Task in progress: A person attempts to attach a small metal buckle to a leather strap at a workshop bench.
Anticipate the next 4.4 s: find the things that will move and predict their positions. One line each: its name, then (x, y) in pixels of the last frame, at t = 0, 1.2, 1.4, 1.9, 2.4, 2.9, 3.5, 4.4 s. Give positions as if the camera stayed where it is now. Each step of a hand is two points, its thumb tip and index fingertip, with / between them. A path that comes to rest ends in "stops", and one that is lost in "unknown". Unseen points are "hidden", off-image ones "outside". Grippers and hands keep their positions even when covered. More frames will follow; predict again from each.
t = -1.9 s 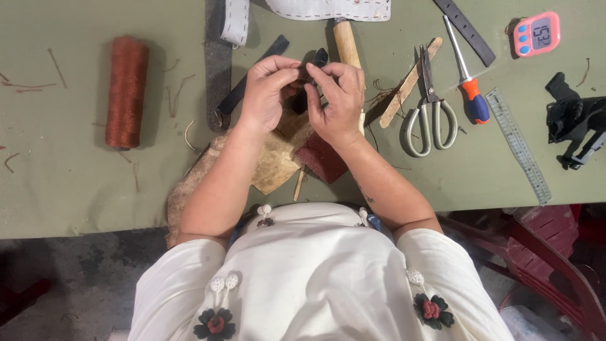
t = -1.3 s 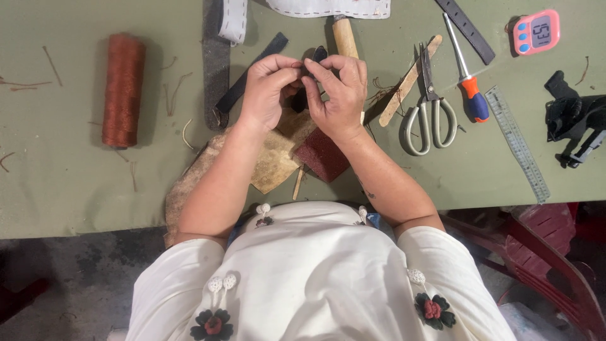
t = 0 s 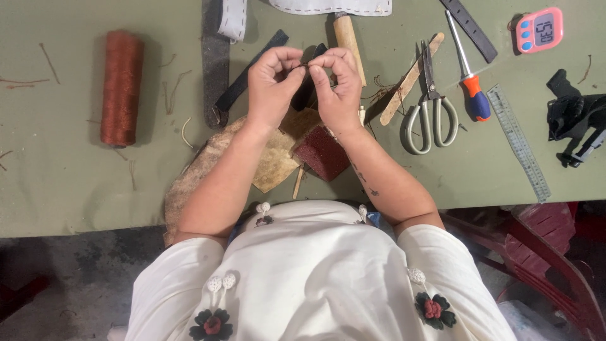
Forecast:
thin black leather strap loop with thread: (297, 69) (309, 71) (310, 67) (313, 62) stops
left hand: (303, 69)/(302, 55) (304, 71)/(302, 73) (305, 69)/(307, 66) (306, 69)/(309, 60) (306, 72)/(305, 72) (304, 70)/(309, 66) (301, 65)/(302, 60) (305, 68)/(307, 59)
right hand: (314, 66)/(311, 67) (316, 66)/(314, 73) (316, 66)/(314, 73) (314, 68)/(313, 72) (316, 73)/(316, 81) (314, 71)/(311, 73) (320, 72)/(321, 63) (314, 68)/(313, 70)

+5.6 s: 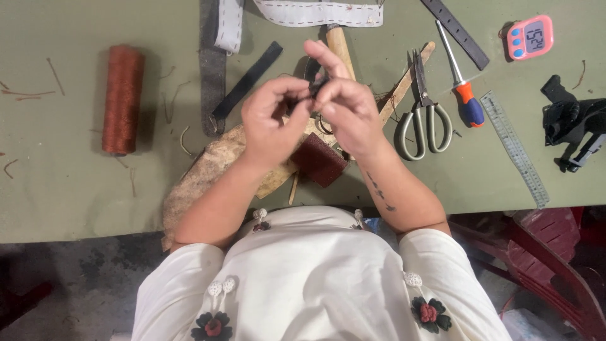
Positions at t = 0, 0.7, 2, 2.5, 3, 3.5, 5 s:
thin black leather strap loop with thread: (315, 87) hidden (339, 81) (361, 122) (391, 268) (385, 232) (377, 250)
left hand: (309, 99)/(309, 92) (342, 310)/(364, 297) (329, 95)/(320, 64) (353, 146)/(364, 139) (362, 276)/(385, 280) (372, 275)/(395, 269) (356, 252)/(372, 261)
right hand: (319, 107)/(321, 113) (451, 321)/(395, 328) (358, 101)/(359, 96) (364, 145)/(361, 132) (382, 276)/(387, 272) (380, 250)/(384, 235) (365, 257)/(373, 252)

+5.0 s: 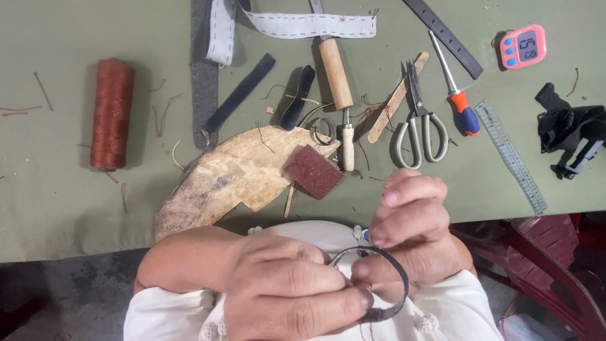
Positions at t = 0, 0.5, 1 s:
thin black leather strap loop with thread: (369, 283) (375, 273) (378, 269)
left hand: (346, 290)/(364, 296) (318, 330)/(366, 293) (356, 327)/(369, 322)
right hand: (358, 288)/(365, 282) (374, 266)/(365, 257) (385, 234)/(376, 232)

